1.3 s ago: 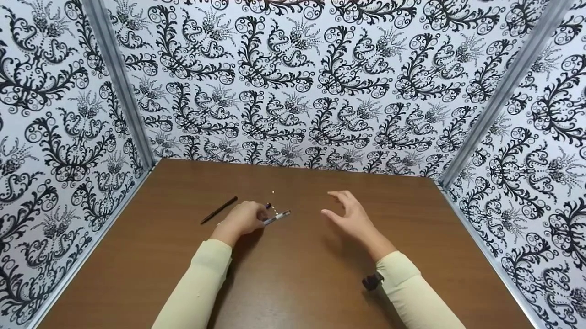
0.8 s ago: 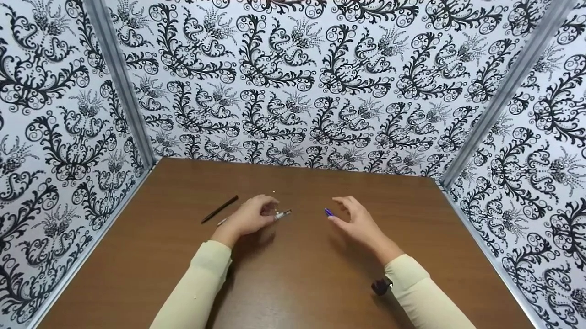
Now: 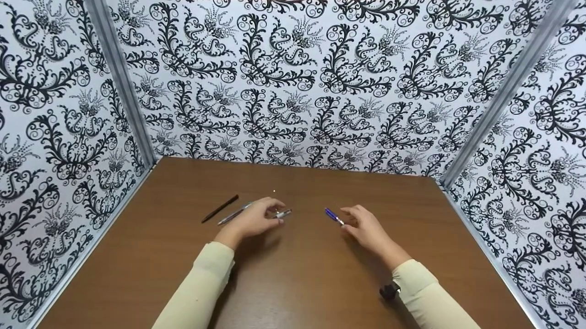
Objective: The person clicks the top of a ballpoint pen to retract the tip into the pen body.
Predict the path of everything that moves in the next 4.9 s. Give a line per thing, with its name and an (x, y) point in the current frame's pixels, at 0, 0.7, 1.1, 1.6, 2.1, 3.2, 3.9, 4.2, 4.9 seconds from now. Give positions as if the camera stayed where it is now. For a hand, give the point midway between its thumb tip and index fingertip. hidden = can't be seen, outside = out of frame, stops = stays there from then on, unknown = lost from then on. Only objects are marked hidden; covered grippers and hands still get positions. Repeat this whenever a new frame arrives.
blue ballpoint pen with white label: (337, 218) (337, 218) (338, 219) (336, 221) (335, 218) (321, 200) (312, 196) stops
left hand: (286, 217) (286, 218) (285, 218) (285, 219) (286, 218) (296, 198) (306, 188) (311, 187) (313, 186)
right hand: (344, 221) (347, 226) (346, 227) (345, 230) (345, 227) (329, 214) (318, 211) (316, 210) (313, 210)

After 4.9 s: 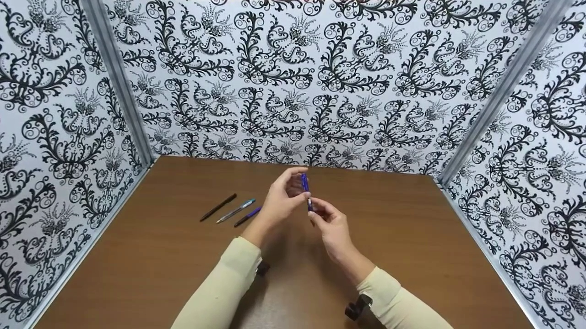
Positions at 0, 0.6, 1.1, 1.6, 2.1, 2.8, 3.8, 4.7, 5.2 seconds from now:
blue ballpoint pen with white label: (307, 193) (308, 193) (308, 192) (308, 193) (310, 194) (311, 202) (318, 207) (320, 210) (320, 212)
left hand: (311, 185) (312, 185) (312, 183) (312, 183) (312, 184) (300, 193) (284, 205) stops
right hand: (311, 209) (310, 209) (310, 209) (310, 209) (313, 210) (318, 215) (328, 220) stops

